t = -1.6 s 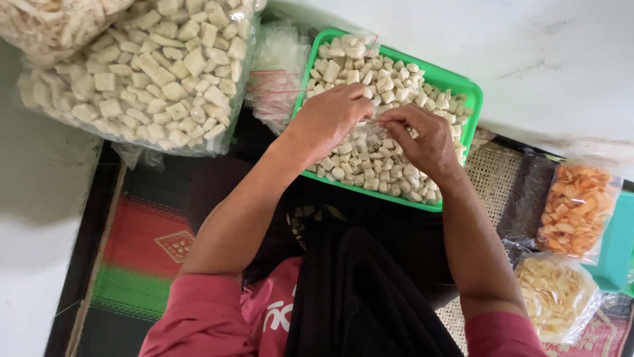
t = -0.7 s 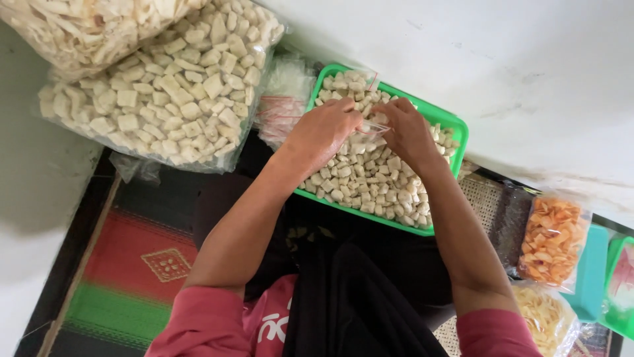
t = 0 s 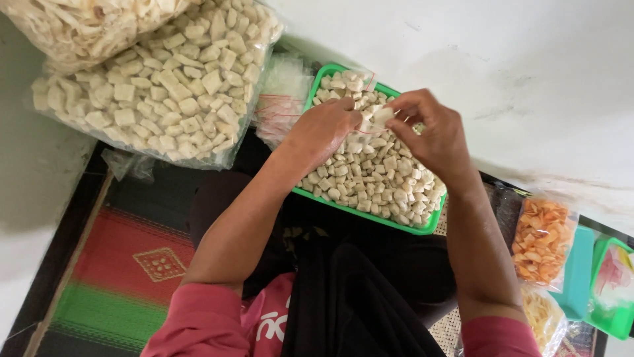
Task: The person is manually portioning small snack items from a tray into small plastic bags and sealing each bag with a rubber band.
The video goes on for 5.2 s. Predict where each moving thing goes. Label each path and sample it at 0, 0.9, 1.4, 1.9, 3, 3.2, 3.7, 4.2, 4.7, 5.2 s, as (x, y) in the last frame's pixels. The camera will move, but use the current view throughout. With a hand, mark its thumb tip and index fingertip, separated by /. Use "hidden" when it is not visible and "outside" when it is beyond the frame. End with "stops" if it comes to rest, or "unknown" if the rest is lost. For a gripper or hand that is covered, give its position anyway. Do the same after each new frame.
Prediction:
small clear zip bag with red line: (367, 132) (366, 129) (362, 125) (371, 130) (378, 148) (375, 147) (374, 150) (373, 144) (379, 157) (380, 160)
left hand: (347, 123)/(348, 129) (351, 115)/(350, 121) (356, 113)/(350, 118) (362, 116)/(366, 116) (376, 132)/(377, 132) (373, 133)/(374, 134) (379, 138)/(376, 138) (362, 132)/(362, 133) (369, 142)/(368, 142) (372, 146)/(373, 146)
right hand: (386, 123)/(394, 104) (408, 105)/(392, 96) (357, 156)/(355, 143) (404, 133)/(402, 124) (398, 139)/(396, 137) (390, 149)/(391, 140) (384, 155)/(376, 137) (392, 175)/(389, 177) (406, 199)/(403, 195) (408, 223)/(401, 211)

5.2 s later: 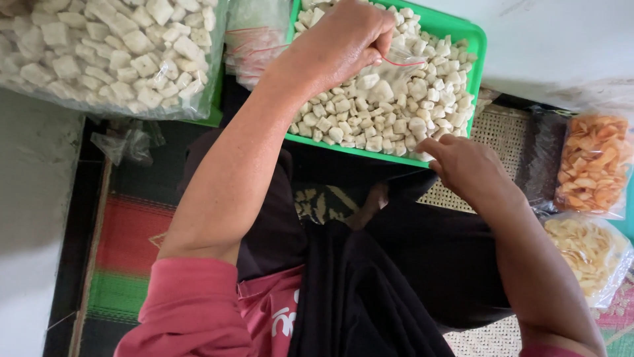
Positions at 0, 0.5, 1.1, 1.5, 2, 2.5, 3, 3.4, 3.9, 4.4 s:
small clear zip bag with red line: (388, 75) (390, 77) (390, 76) (397, 86) (395, 88) (387, 93) (394, 87) stops
small white snack piece: hidden hidden hidden hidden hidden hidden hidden hidden (453, 135) (440, 73)
left hand: (376, 59)/(377, 56) (376, 57)/(376, 59) (377, 57)/(373, 58) (387, 69)/(388, 69) (392, 64)/(391, 73) (388, 75)/(388, 78) (384, 63)/(384, 71) (391, 71)/(382, 72) (393, 72)/(380, 73) (386, 67)/(384, 72)
right hand: (432, 163)/(423, 151) (425, 155)/(430, 147) (436, 159)/(437, 144) (437, 71)/(458, 60) (428, 69)/(433, 63) (425, 81)/(406, 83) (473, 100)/(466, 100) (457, 136)/(454, 127) (447, 142)/(450, 134) (449, 78)/(465, 75)

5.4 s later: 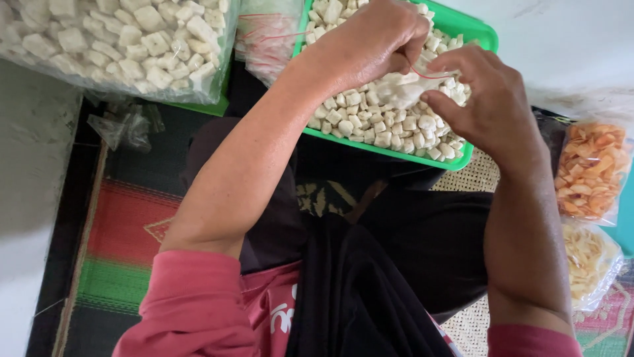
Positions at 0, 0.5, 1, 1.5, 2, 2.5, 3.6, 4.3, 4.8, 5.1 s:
small clear zip bag with red line: (410, 85) (400, 60) (395, 62) (396, 63) (392, 66) (394, 76) (392, 89) (393, 82) (385, 53) (388, 58)
small white snack piece: hidden hidden hidden hidden (384, 121) (447, 60) hidden hidden hidden hidden
left hand: (408, 72)/(402, 66) (391, 41)/(388, 42) (386, 48)/(381, 45) (386, 48)/(380, 44) (384, 53)/(379, 47) (388, 53)/(385, 62) (395, 68)/(393, 67) (389, 62)/(387, 68) (379, 35)/(378, 35) (383, 35)/(382, 31)
right hand: (428, 97)/(436, 71) (456, 70)/(462, 61) (388, 143)/(380, 133) (402, 112)/(397, 99) (386, 126)/(384, 111) (454, 66)/(475, 50) (416, 68)/(412, 67) (423, 82)/(417, 68) (386, 114)/(376, 101) (383, 108)/(382, 96)

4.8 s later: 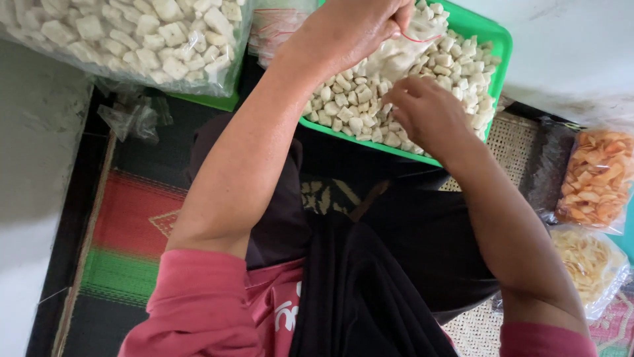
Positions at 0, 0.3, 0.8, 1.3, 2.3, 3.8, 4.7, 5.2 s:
small clear zip bag with red line: (400, 52) (403, 56) (401, 55) (405, 67) (409, 74) (405, 50) (406, 84) (404, 83)
small white snack piece: hidden hidden (397, 99) (463, 48) hidden hidden hidden hidden
left hand: (394, 33)/(393, 32) (399, 33)/(398, 29) (395, 38)/(394, 34) (402, 46)/(400, 50) (413, 54)/(410, 56) (398, 29)/(397, 27) (402, 58)/(406, 60) (405, 54)/(409, 59)
right hand: (397, 114)/(387, 100) (394, 108)/(394, 95) (396, 106)/(400, 90) (471, 55)/(479, 38) (435, 75)/(431, 51) (427, 76)/(421, 71) (438, 69)/(438, 63) (430, 78)/(434, 66)

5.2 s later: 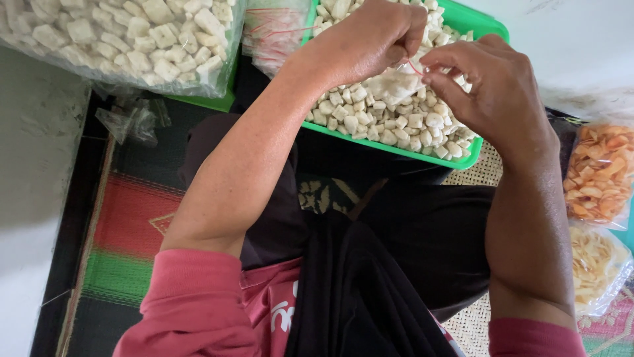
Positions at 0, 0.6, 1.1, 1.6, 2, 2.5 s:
small clear zip bag with red line: (399, 83) (407, 95) (406, 96) (406, 94) stops
left hand: (399, 53)/(403, 58) (404, 87)/(407, 74) (400, 81)/(403, 78) (405, 85)/(403, 71) (407, 79)/(429, 40) (424, 70)/(420, 68)
right hand: (425, 78)/(428, 66) (434, 83)/(438, 74) (435, 86)/(437, 78) (435, 89)/(434, 79) (430, 85)/(442, 78) (430, 81)/(435, 67)

